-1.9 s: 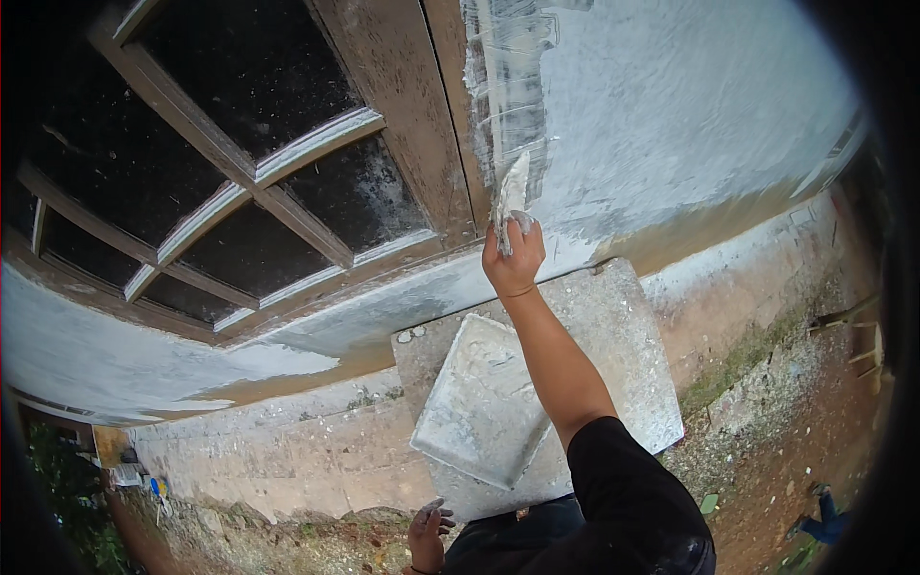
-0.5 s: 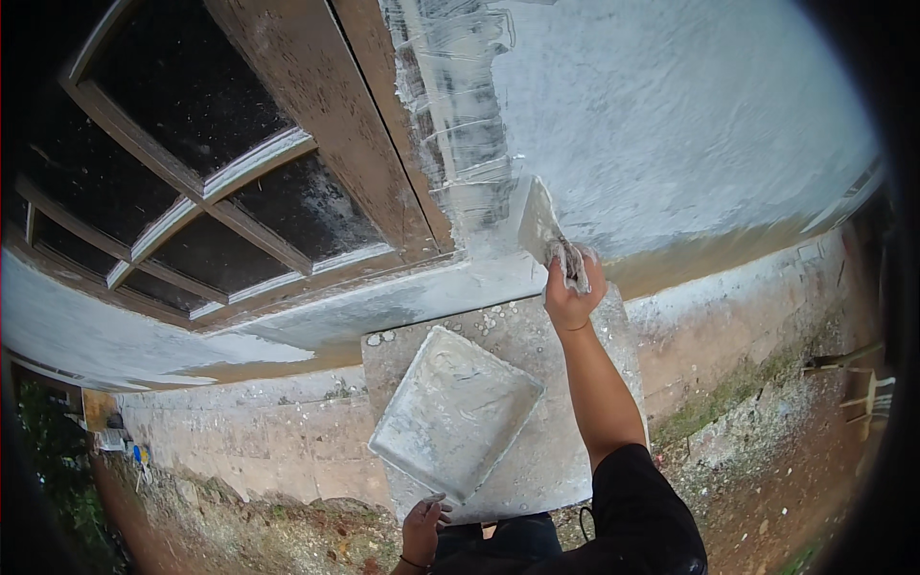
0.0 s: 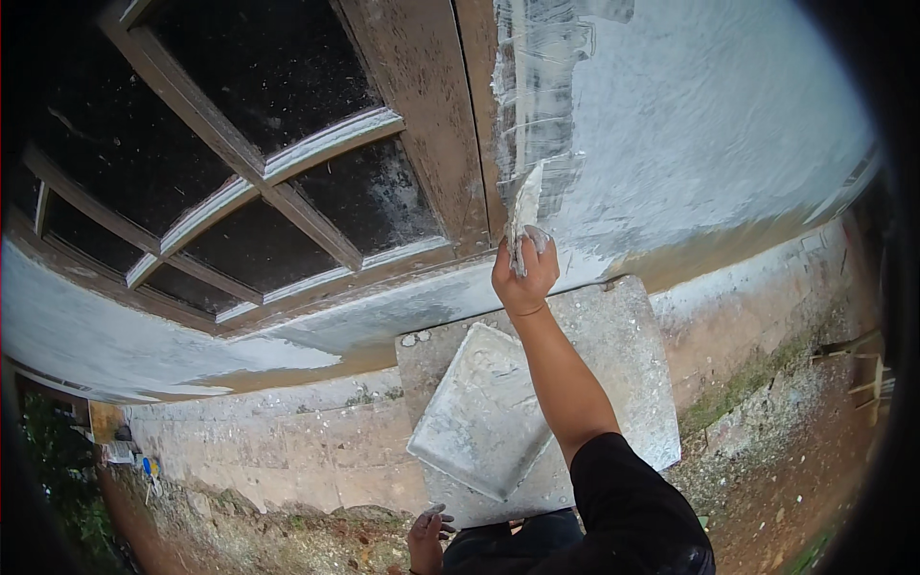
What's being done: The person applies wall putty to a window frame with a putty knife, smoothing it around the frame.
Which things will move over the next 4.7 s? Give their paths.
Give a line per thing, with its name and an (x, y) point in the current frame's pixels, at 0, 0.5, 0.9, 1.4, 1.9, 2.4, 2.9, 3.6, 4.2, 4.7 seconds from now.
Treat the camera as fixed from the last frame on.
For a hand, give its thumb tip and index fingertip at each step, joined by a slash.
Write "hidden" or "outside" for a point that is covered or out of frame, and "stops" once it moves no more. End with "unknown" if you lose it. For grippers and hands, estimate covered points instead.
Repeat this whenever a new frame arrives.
putty knife with red handle: (525, 213) (513, 250) (550, 228) (572, 240) (514, 234) (505, 252) (565, 239) (530, 235) (502, 252) (540, 246)
left hand: (438, 517)/(443, 508) (432, 517)/(439, 509) (470, 506)/(473, 498) (461, 509)/(466, 501) (421, 514)/(429, 507) (438, 512)/(443, 505) (480, 501)/(484, 493) (421, 515)/(429, 508) (427, 510)/(436, 505) (470, 503)/(474, 497)
right hand: (508, 240)/(517, 235) (516, 266)/(524, 262) (561, 241)/(569, 235) (566, 254)/(575, 251) (494, 259)/(502, 256) (500, 282)/(509, 279) (573, 255)/(581, 249) (507, 251)/(514, 251) (490, 282)/(497, 281) (551, 265)/(559, 261)

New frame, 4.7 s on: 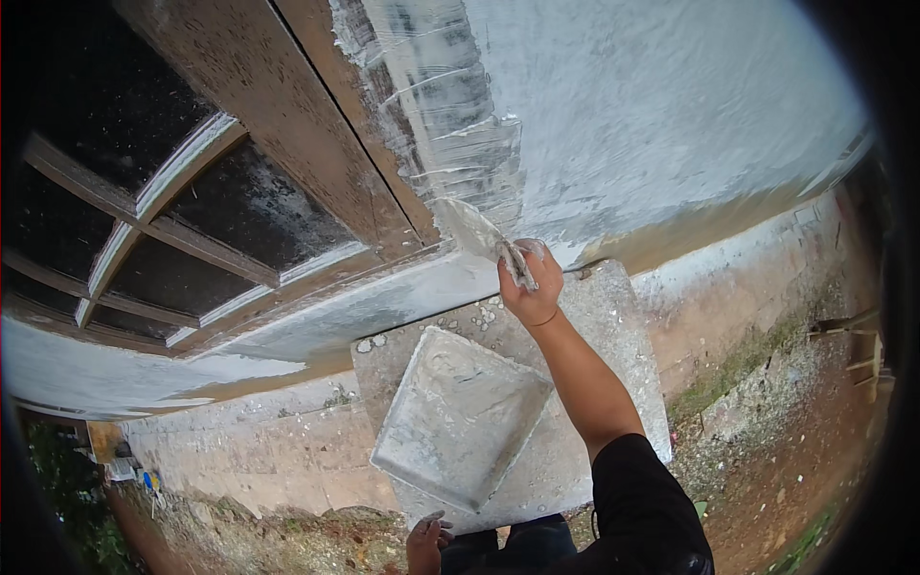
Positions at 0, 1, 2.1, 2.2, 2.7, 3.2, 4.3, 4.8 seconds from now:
putty knife with red handle: (486, 240) (499, 242) (511, 239) (526, 238) (516, 239) (441, 254) (524, 268) (487, 261)
left hand: (435, 522)/(441, 514) (396, 528)/(405, 521) (453, 519)/(459, 509) (456, 516)/(463, 507) (454, 515)/(463, 507) (410, 529)/(418, 517) (427, 512)/(435, 505) (418, 518)/(426, 509)
right hand: (501, 261)/(510, 256) (495, 263)/(505, 261) (522, 253)/(530, 250) (536, 258)/(545, 251) (511, 264)/(517, 262) (433, 284)/(438, 283) (534, 286)/(540, 282) (476, 280)/(486, 280)

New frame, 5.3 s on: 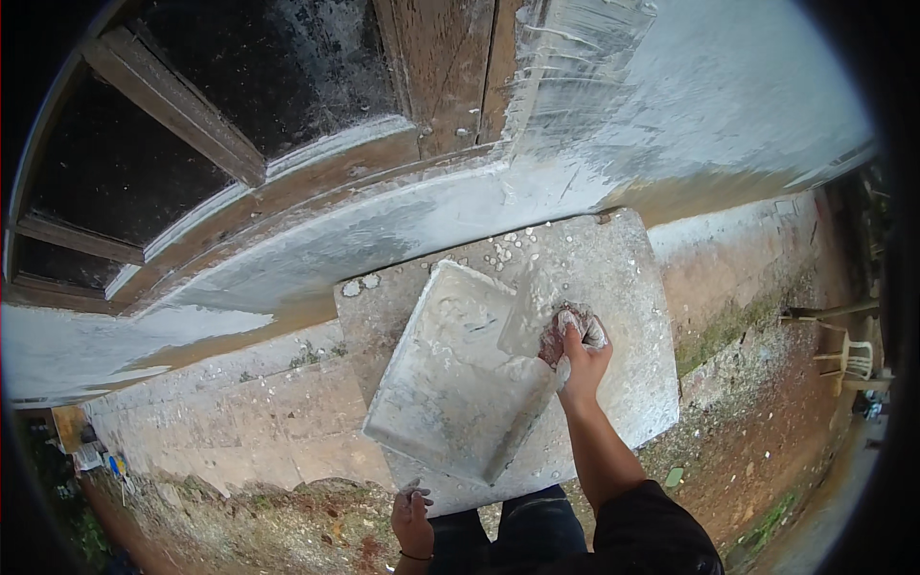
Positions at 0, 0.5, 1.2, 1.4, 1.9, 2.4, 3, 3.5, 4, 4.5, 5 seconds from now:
putty knife with red handle: (539, 319) (513, 389) (518, 381) (507, 367) (516, 319) (529, 317) (502, 308) (497, 319) (504, 323) (518, 346) (494, 364)
left hand: (418, 492)/(422, 483) (432, 450)/(425, 447) (405, 447)/(384, 456) (395, 445)/(384, 453) (389, 450)/(375, 456) (389, 454)/(372, 459) (392, 458)/(372, 463) (396, 458)/(375, 462) (397, 457)/(375, 460) (396, 445)/(385, 453) (486, 401)/(492, 413)
right hand: (567, 324)/(565, 314) (520, 380)/(531, 372) (529, 385)/(533, 375) (520, 373)/(519, 362) (531, 327)/(526, 307) (546, 322)/(543, 308) (515, 317)/(513, 301) (505, 326)/(503, 307) (502, 292)/(506, 296) (541, 323)/(534, 322) (528, 366)/(517, 358)

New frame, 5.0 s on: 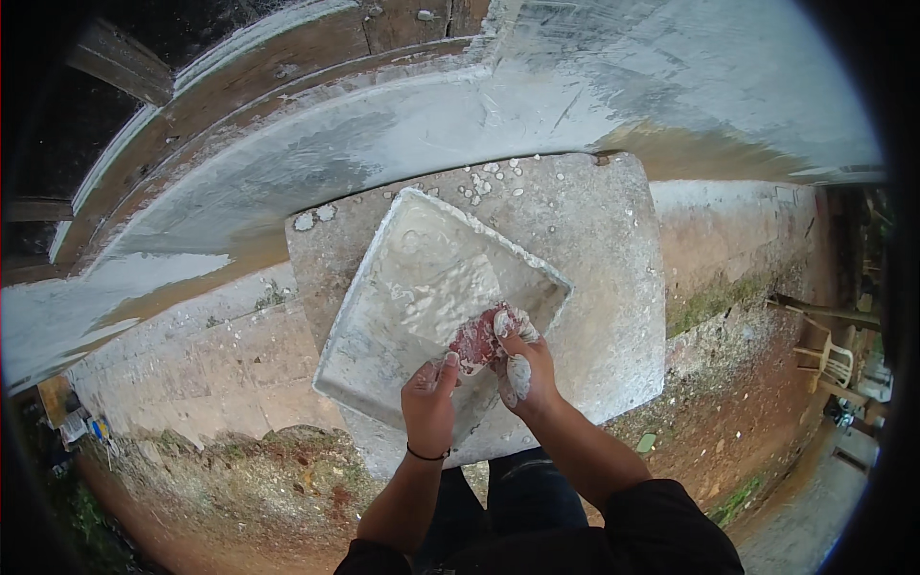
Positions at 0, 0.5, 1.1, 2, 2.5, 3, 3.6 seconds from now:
putty knife with red handle: (463, 316) (471, 321) (505, 262) (536, 68) (565, 67) (571, 92) (504, 291)
left hand: (451, 360)/(457, 375) (459, 354)/(460, 364) (493, 297)/(509, 319) (490, 344)/(514, 352) (491, 359)/(517, 370) (454, 392)/(478, 402) (445, 365)/(451, 363)
right hand: (503, 323)/(492, 311) (507, 349)/(512, 330) (536, 302)/(529, 280) (574, 92)/(575, 79) (598, 101)/(605, 89) (606, 126)/(608, 109) (516, 305)/(515, 297)

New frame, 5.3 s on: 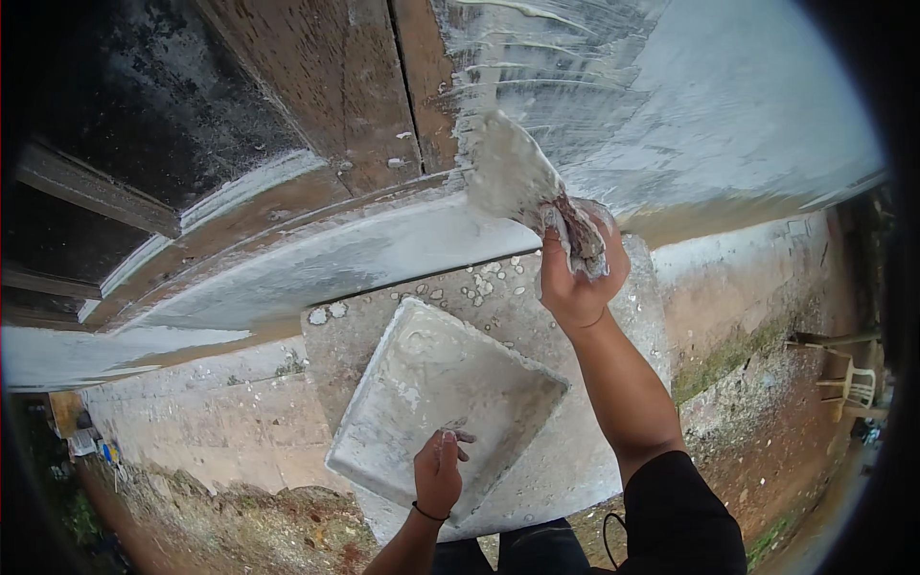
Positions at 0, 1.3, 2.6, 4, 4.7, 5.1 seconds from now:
putty knife with red handle: (529, 190) (519, 198) (468, 223) (575, 221) (419, 226) (414, 267)
left hand: (448, 432)/(468, 439) (434, 458)/(451, 450) unknown
right hand: (548, 229)/(564, 206) (532, 236)/(550, 216) (456, 260)/(470, 242) (573, 254)/(598, 241) (424, 271)/(426, 264) (421, 311)/(431, 295)

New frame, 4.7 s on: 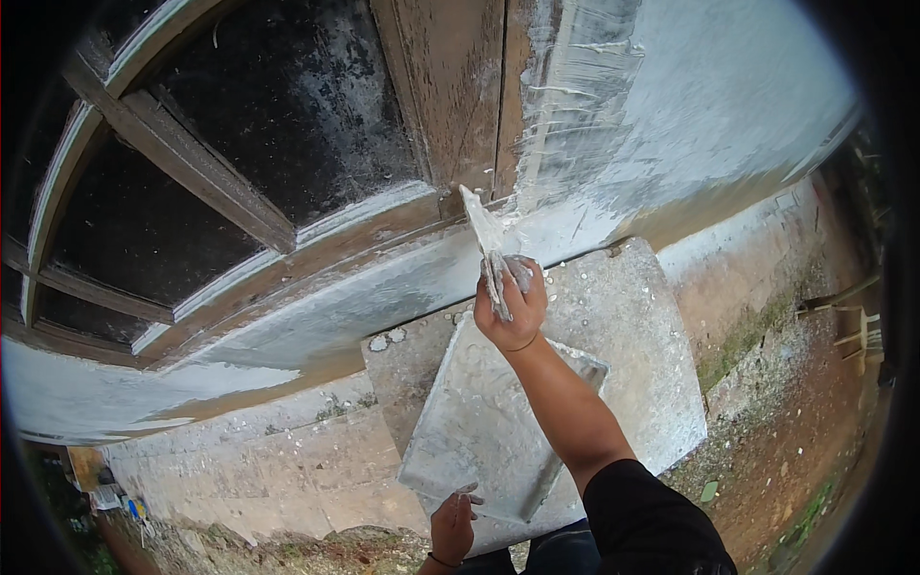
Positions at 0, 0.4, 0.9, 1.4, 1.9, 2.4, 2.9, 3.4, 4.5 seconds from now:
putty knife with red handle: (486, 241) (488, 271) (542, 222) (590, 212) (534, 229) (592, 192) (563, 191) (545, 196) (548, 192)
right hand: (492, 276)/(496, 268) (495, 305)/(505, 289) (555, 247)/(565, 232) (594, 239)/(608, 225) (538, 256)/(550, 241) (600, 215)/(615, 201) (547, 221)/(563, 207) (553, 224)/(570, 206) (547, 232)/(564, 219)

